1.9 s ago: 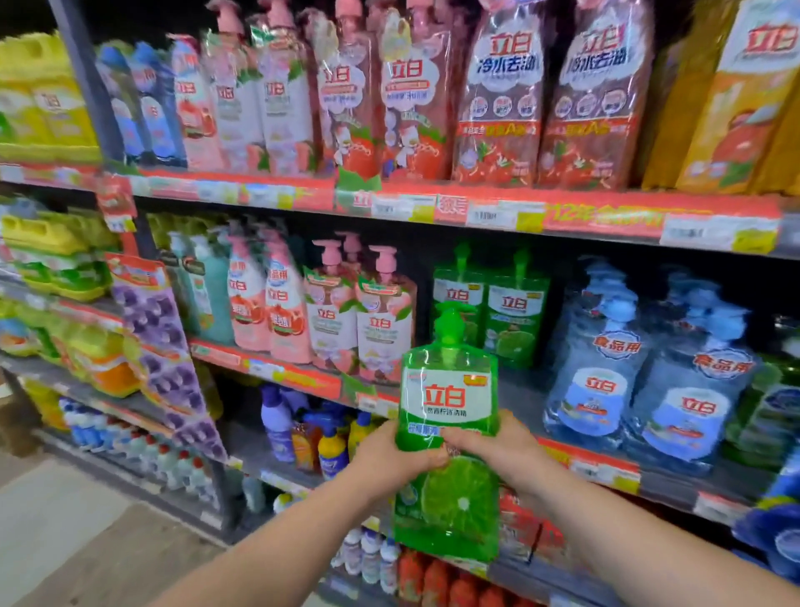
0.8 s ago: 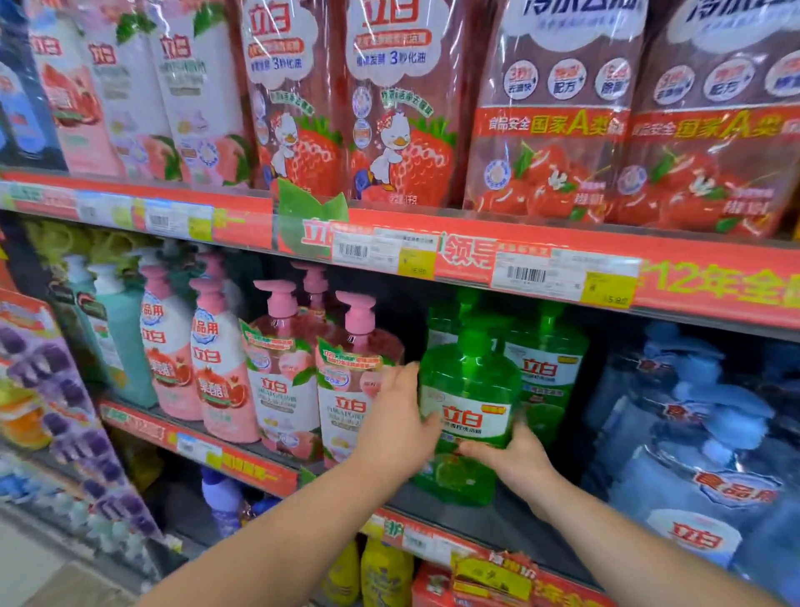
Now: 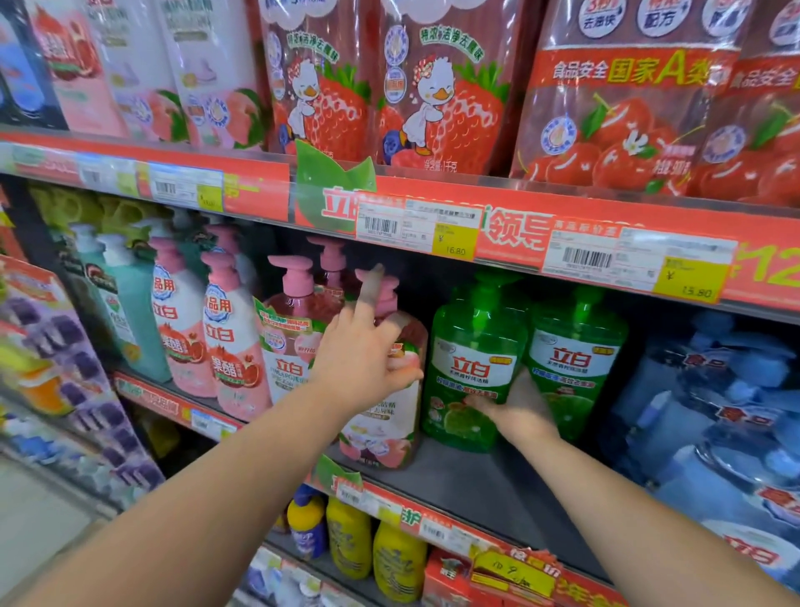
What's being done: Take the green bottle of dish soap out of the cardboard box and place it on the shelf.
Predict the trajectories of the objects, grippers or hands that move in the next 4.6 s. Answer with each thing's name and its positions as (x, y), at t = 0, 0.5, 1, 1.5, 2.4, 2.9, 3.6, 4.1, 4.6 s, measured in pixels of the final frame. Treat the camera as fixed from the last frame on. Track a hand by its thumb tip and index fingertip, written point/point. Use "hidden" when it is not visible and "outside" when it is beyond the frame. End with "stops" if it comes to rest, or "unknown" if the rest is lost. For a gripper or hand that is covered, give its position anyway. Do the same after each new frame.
left hand: (409, 377)/(392, 332) (407, 380)/(396, 333) (421, 365)/(405, 299) outside/(528, 599) unknown
right hand: (463, 398)/(503, 371) (467, 390)/(501, 366) (493, 413)/(518, 361) outside unknown

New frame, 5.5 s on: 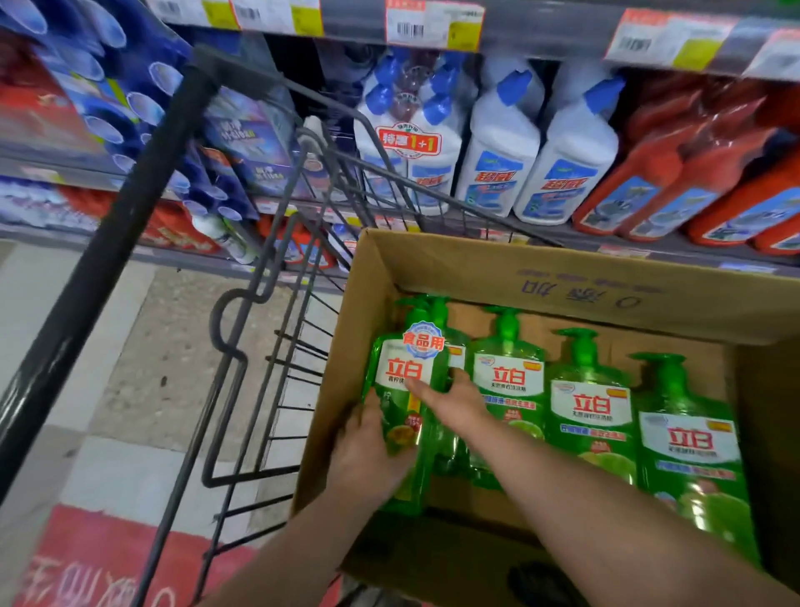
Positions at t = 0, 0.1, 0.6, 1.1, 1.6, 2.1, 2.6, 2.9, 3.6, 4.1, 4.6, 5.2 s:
green dish soap bottle with round blue sticker: (402, 407) (405, 405) (428, 421) (473, 409) (413, 428) outside hidden outside outside outside outside outside
left hand: (416, 442)/(369, 380) (417, 440)/(367, 380) (429, 439)/(387, 396) (488, 447)/(437, 389) (477, 489)/(391, 387) unknown
right hand: (403, 377)/(438, 371) (401, 376)/(431, 372) (429, 395)/(446, 388) (475, 369)/(483, 342) (403, 355)/(398, 297) outside unknown

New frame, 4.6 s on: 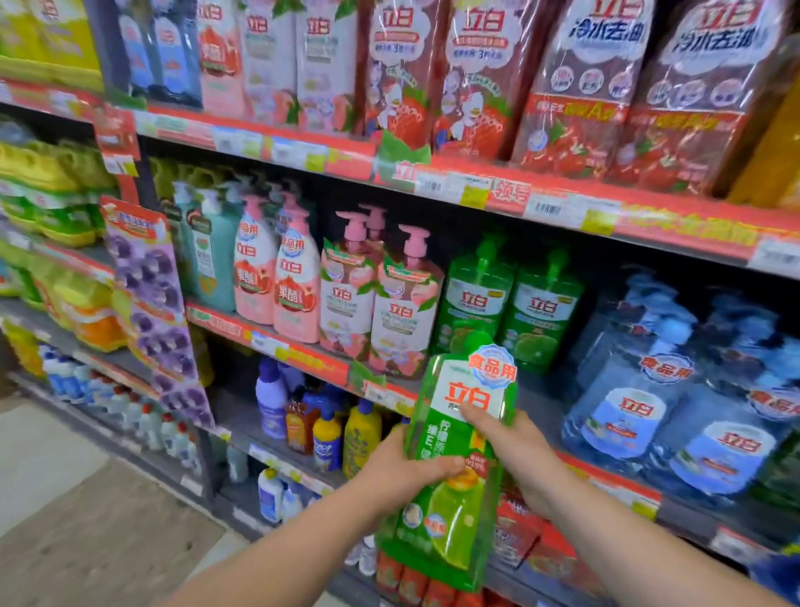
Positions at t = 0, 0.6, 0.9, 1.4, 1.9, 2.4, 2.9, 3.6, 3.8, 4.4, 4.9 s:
green dish soap bottle with round blue sticker: (452, 457) (514, 348) (526, 346) (531, 342) (535, 331) (536, 325) (535, 317) (530, 319) (530, 319) (530, 319) hidden
left hand: (463, 461)/(441, 434) (515, 375)/(501, 345) (514, 364)/(507, 345) (494, 303)/(510, 259) (476, 296)/(511, 265) (478, 292)/(509, 265) (502, 306)/(507, 266) (469, 412)/(471, 368) (446, 484)/(457, 432) outside unknown
right hand: (457, 408)/(458, 402) (513, 342)/(529, 319) (524, 348)/(547, 323) (520, 359)/(554, 333) (527, 345)/(561, 321) (527, 338)/(568, 316) (526, 336)/(579, 309) (501, 424)/(521, 381) (487, 506)/(511, 458) outside unknown

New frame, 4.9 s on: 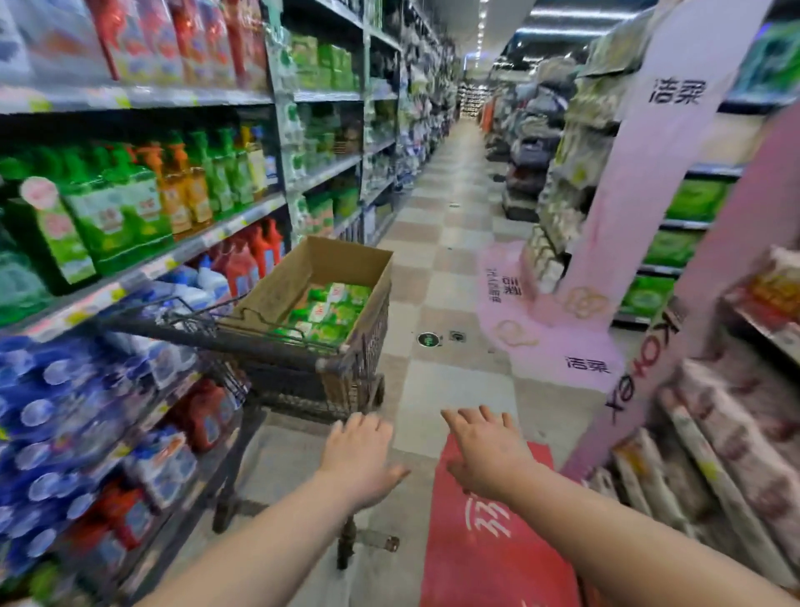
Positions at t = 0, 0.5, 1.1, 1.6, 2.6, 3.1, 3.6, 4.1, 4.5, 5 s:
green lime dish soap pump bottle: (350, 294) (350, 294) (350, 294) (350, 294) (350, 294) (351, 299) (351, 300) (342, 284) (329, 268) (315, 254)
left hand: (412, 462)/(391, 422) (442, 366)/(427, 345) (420, 299)/(406, 291) (402, 275)/(384, 271) (348, 290)/(330, 293) (353, 300)/(340, 305) (353, 301)/(337, 308) (349, 273)/(334, 299) (338, 263)/(325, 275) (329, 244)/(314, 260)
right hand: (445, 454)/(443, 404) (467, 371)/(465, 340) (435, 299)/(432, 281) (418, 266)/(407, 253) (361, 275)/(352, 272) (341, 292)/(345, 291) (339, 294)/(343, 296) (333, 268)/(335, 280) (321, 248)/(321, 266) (311, 227)/(299, 252)

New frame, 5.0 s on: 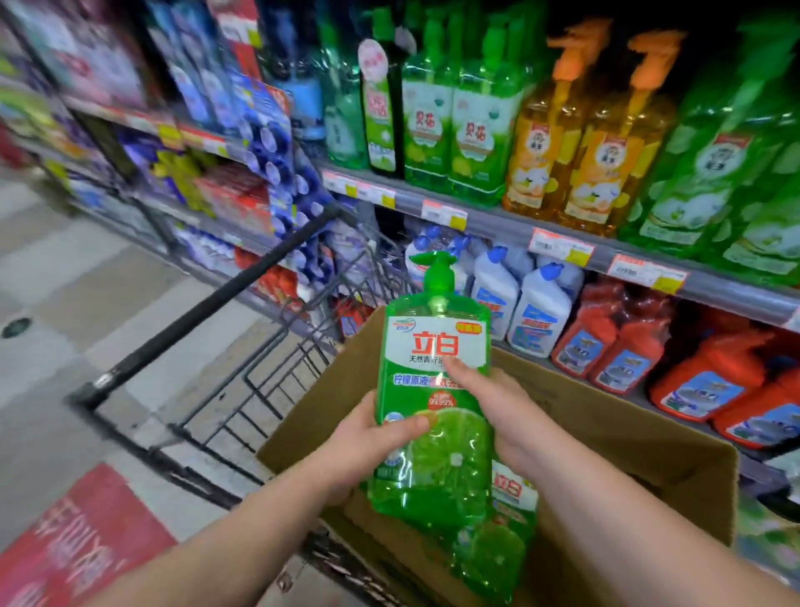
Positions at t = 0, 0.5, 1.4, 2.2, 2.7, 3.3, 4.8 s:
green lime dish soap pump bottle: (434, 400) (99, 405) outside outside outside (99, 65) (129, 50)
left hand: (431, 425)/(415, 398) (75, 432)/(98, 395) outside outside outside/(20, 125) (108, 80)/(123, 79) (119, 54)/(115, 25)
right hand: (434, 359)/(439, 363) (94, 338)/(103, 352) outside outside (6, 102)/(29, 113) (111, 55)/(129, 62) (150, 81)/(163, 62)

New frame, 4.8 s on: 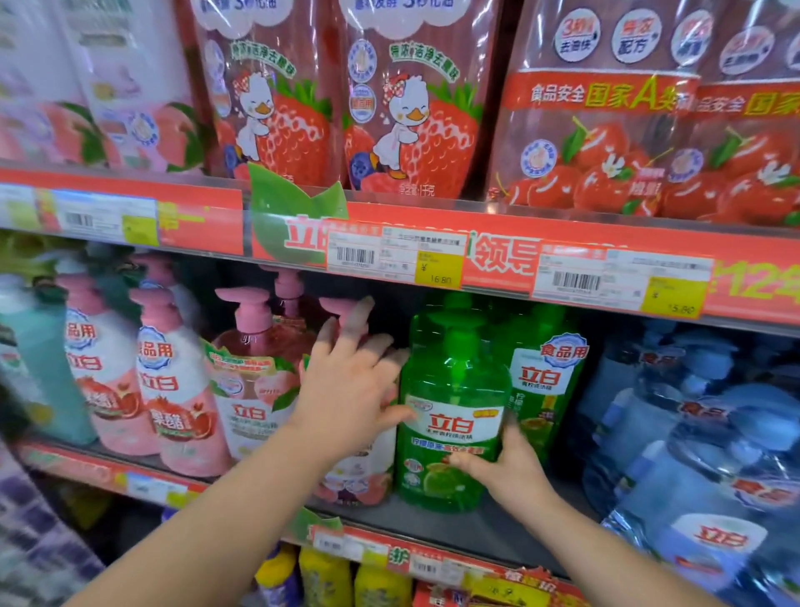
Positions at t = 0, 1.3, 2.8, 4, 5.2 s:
green lime dish soap pump bottle: (452, 419) (443, 391) hidden hidden hidden
left hand: (408, 425)/(395, 356) (478, 471)/(472, 436) unknown
right hand: (446, 458)/(473, 411) (480, 466)/(514, 399) unknown

